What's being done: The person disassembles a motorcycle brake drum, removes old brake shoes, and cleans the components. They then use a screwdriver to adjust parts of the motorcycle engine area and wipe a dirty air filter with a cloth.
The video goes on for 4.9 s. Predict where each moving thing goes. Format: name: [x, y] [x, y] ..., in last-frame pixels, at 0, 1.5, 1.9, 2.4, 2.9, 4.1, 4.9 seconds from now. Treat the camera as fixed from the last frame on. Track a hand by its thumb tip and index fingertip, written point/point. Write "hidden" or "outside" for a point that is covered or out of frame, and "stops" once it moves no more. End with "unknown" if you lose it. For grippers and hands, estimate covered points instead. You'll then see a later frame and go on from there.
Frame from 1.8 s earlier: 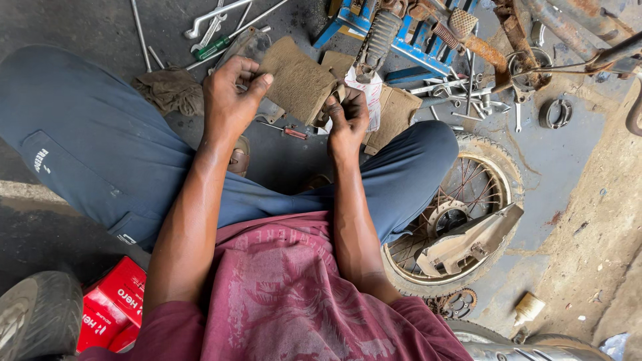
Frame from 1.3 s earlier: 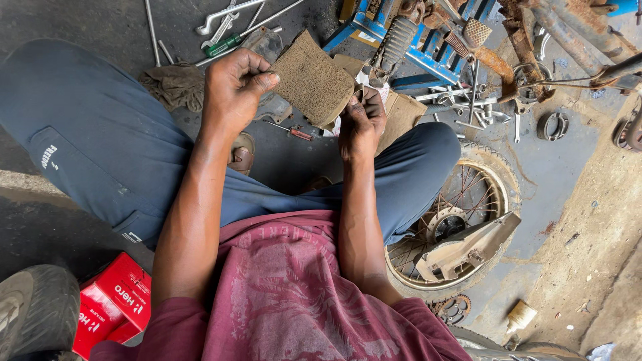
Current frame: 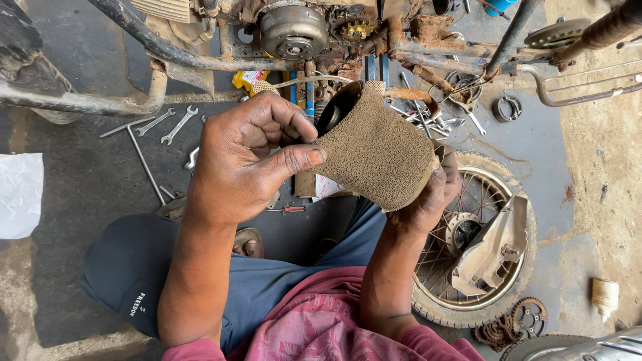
dirty foam air filter: [373, 145] [288, 129] [284, 131] [287, 129] [279, 129] [282, 124] [282, 125]
left hand: [323, 153]/[313, 132] [296, 180]/[242, 92] [286, 176]/[247, 100] [275, 164]/[254, 110] [266, 158]/[247, 112] [274, 161]/[252, 112] [272, 157]/[252, 114]
right hand: [438, 166]/[432, 143] [331, 166]/[345, 163] [317, 164]/[333, 161] [319, 164]/[335, 159] [319, 163]/[335, 158] [327, 148]/[333, 148] [326, 145]/[331, 143]

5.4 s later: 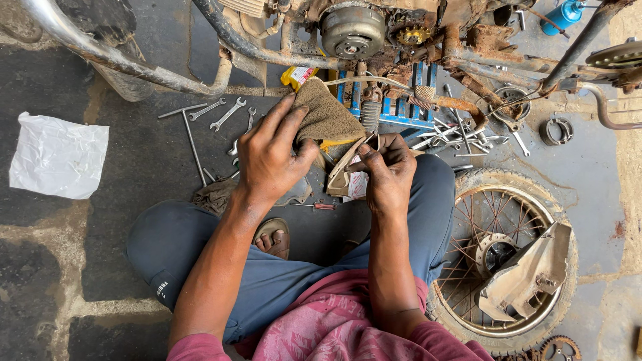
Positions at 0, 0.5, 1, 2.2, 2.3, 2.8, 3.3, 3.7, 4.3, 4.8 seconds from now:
dirty foam air filter: [329, 122] [326, 126] [323, 138] [317, 124] [316, 126] [360, 131] [512, 94] outside hidden hidden
left hand: [303, 137]/[300, 107] [289, 128]/[291, 111] [283, 122]/[287, 111] [289, 122]/[284, 97] [289, 122]/[283, 97] [323, 116]/[333, 89] [447, 49]/[474, 9] unknown
right hand: [364, 147]/[371, 146] [363, 149]/[369, 148] [367, 153]/[372, 150] [346, 131]/[355, 131] [346, 136]/[357, 135] [397, 160]/[406, 152] [574, 152]/[587, 151] outside unknown

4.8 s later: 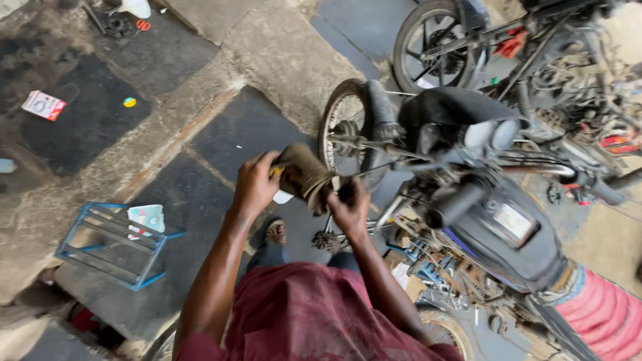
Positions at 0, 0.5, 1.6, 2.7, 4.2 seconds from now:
dirty foam air filter: [304, 173] [308, 36] outside outside outside
left hand: [279, 171]/[279, 151] [277, 25]/[282, 4] outside outside outside
right hand: [325, 189]/[335, 187] [333, 58]/[342, 58] outside outside outside

